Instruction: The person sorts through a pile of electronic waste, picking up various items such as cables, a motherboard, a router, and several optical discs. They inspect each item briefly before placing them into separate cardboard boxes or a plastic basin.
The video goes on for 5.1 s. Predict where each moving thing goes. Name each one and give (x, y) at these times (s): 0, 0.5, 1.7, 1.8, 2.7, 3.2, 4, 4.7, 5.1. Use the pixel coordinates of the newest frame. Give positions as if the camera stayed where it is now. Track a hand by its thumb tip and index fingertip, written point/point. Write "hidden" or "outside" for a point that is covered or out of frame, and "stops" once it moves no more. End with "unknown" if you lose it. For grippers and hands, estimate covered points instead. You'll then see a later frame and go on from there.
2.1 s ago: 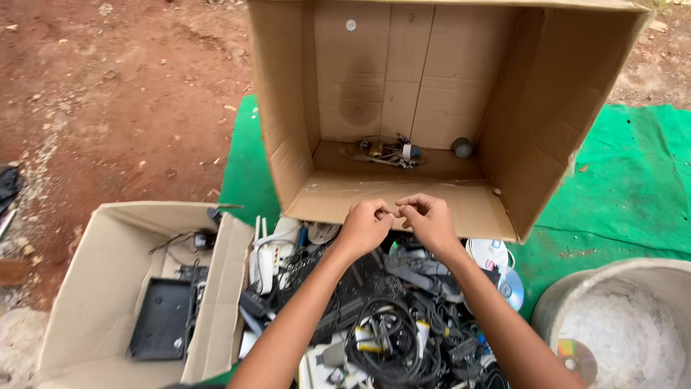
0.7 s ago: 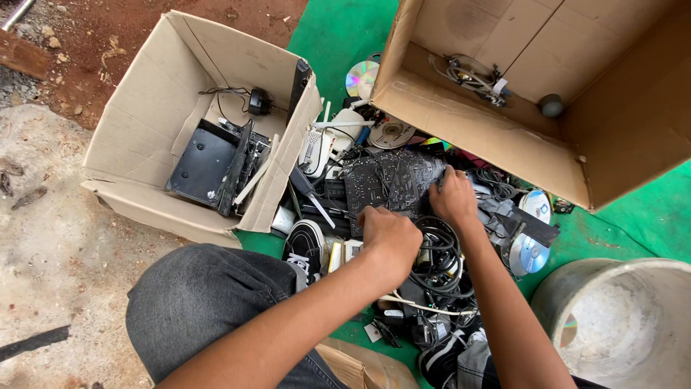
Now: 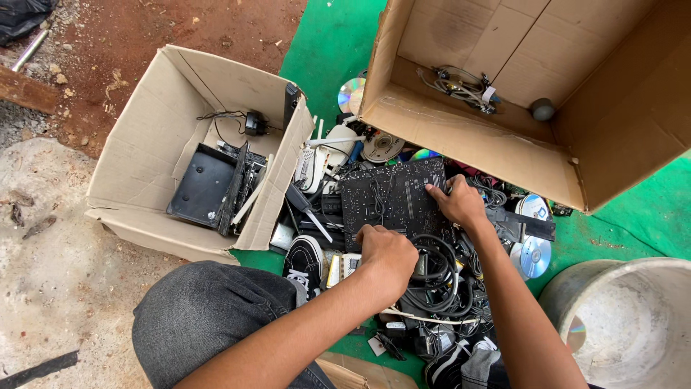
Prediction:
black computer motherboard: (393, 203) (402, 217) (484, 296) (479, 293) (495, 214) (495, 221) (524, 243) (522, 284) (519, 319)
left hand: (389, 269)/(392, 255) (391, 266)/(391, 254) (434, 208)/(419, 218) (435, 211)/(421, 219) (387, 223)/(376, 263) (386, 220)/(374, 241) (437, 190)/(400, 218) (446, 205)/(409, 234) (436, 242)/(435, 232)
right hand: (429, 185)/(450, 189) (423, 213)/(438, 220) (543, 289)/(566, 253) (576, 289)/(604, 235) (630, 243)/(631, 263) (602, 229)/(599, 228) (619, 244)/(600, 221) (625, 278)/(603, 264) (657, 274)/(605, 262)

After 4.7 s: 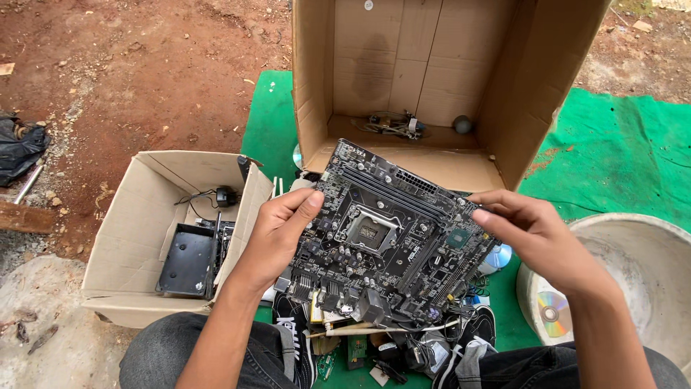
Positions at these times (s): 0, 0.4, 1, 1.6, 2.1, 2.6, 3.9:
black computer motherboard: (389, 236) (424, 274) (418, 263) (303, 203) (177, 242) (196, 242) (214, 243)
left hand: (320, 195)/(302, 222) (361, 237)/(366, 233) (372, 259)/(373, 261) (234, 177)/(233, 174) (124, 267)/(127, 268) (181, 267)/(196, 277) (391, 272)/(386, 268)
right hand: (476, 217)/(466, 213) (492, 207)/(469, 212) (472, 195)/(458, 203) (385, 172)/(380, 178) (233, 213)/(226, 188) (226, 205)/(214, 193) (449, 250)/(447, 253)

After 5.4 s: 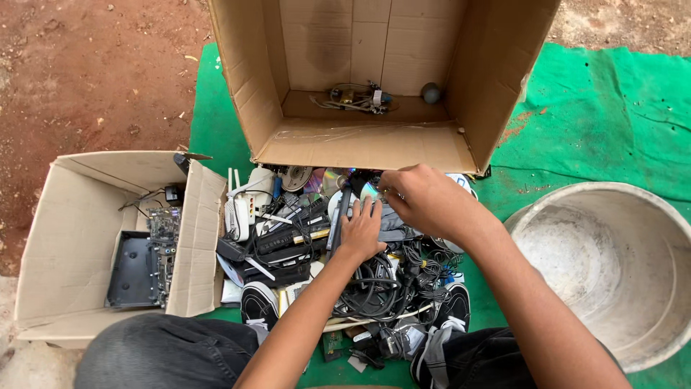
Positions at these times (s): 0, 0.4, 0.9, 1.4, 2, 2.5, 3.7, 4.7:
flat black battery pack with silver cells: (393, 223) (391, 227) (397, 240) (315, 310) (304, 248) (289, 280) (320, 273) (337, 248)
left hand: (383, 243)/(378, 201) (385, 251)/(371, 211) (369, 275)/(362, 198) (285, 322)/(317, 284) (237, 264)/(255, 226) (220, 303)/(241, 256) (266, 271)/(279, 234) (303, 289)/(336, 273)
right hand: (391, 195)/(393, 198) (389, 203)/(391, 198) (402, 314)/(397, 207) (375, 304)/(384, 287) (415, 249)/(402, 233) (389, 268)/(375, 225) (395, 256)/(415, 267) (376, 222)/(370, 200)

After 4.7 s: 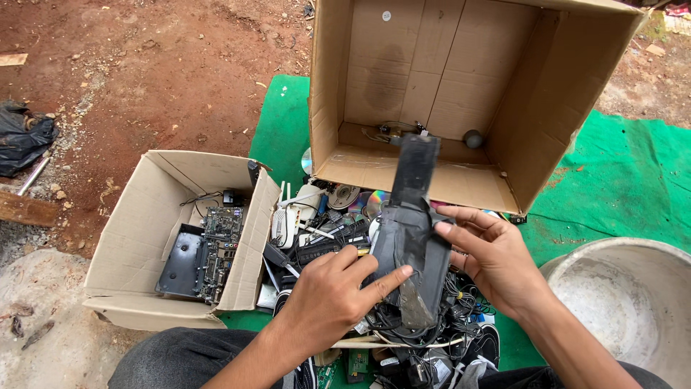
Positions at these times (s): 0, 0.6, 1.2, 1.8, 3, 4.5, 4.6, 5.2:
flat black battery pack with silver cells: (411, 243) (409, 228) (403, 232) (386, 273) (201, 241) (204, 252) stops
long black laptop battery: (393, 242) (393, 242) (393, 242) (393, 242) (393, 242) (393, 242) (393, 242) (376, 230)
left hand: (376, 276)/(409, 265) (411, 289)/(374, 217) (387, 284)/(371, 209) (353, 227)/(394, 309) (221, 272)/(194, 260) (360, 277)/(362, 259) (354, 281)/(358, 266) (342, 326)/(342, 266)
right hand: (441, 229)/(435, 211) (436, 236)/(440, 218) (428, 238)/(434, 221) (417, 275)/(414, 242) (201, 259)/(188, 247) (435, 253)/(435, 262) (418, 254)/(410, 256) (361, 275)/(364, 284)

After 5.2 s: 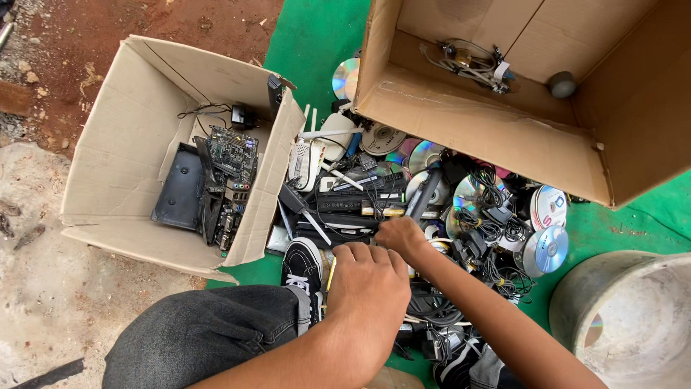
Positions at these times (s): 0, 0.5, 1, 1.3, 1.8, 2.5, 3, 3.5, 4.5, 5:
long black laptop battery: (423, 198) (426, 218) (382, 227) (415, 226) (407, 252) (600, 308) (577, 296) (474, 243) (262, 107) (269, 100)
left hand: (376, 325)/(384, 252) (379, 292)/(380, 250) (366, 258)/(358, 226) (412, 246)/(406, 216) (422, 220)/(428, 222) (495, 363)/(512, 279) (465, 341)/(511, 286) (410, 269)/(420, 242) (254, 118)/(257, 109) (263, 119)/(262, 111)
right hand: (388, 237)/(389, 246) (381, 246)/(383, 247) (383, 249)/(385, 222) (418, 239)/(438, 163) (422, 270)/(439, 200) (671, 247)/outside (666, 267)/(656, 253) (528, 214)/(528, 226) (245, 99)/(266, 95) (278, 103)/(279, 100)

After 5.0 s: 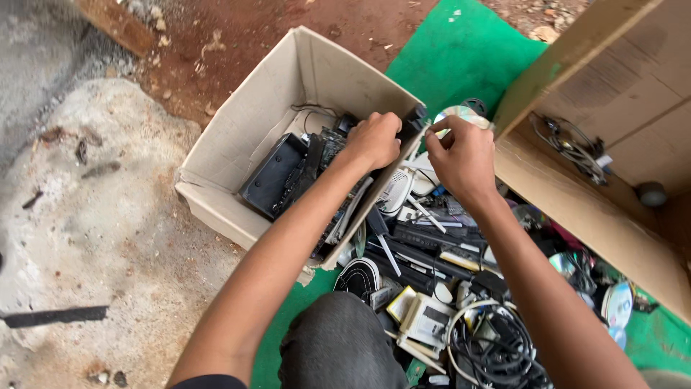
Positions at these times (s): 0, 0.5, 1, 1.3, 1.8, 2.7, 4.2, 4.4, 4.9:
beige Tenda router with antennas: (430, 322) (430, 322) (420, 315) (415, 317) (419, 306) outside outside outside outside
left hand: (400, 143)/(397, 134) (571, 325)/(557, 312) (408, 301)/(409, 288) (425, 307)/(416, 293) (443, 307)/(438, 277) outside outside outside outside
right hand: (430, 136)/(429, 132) outside/(596, 384) outside (530, 341)/(515, 327) (531, 341)/(514, 317) outside outside outside outside

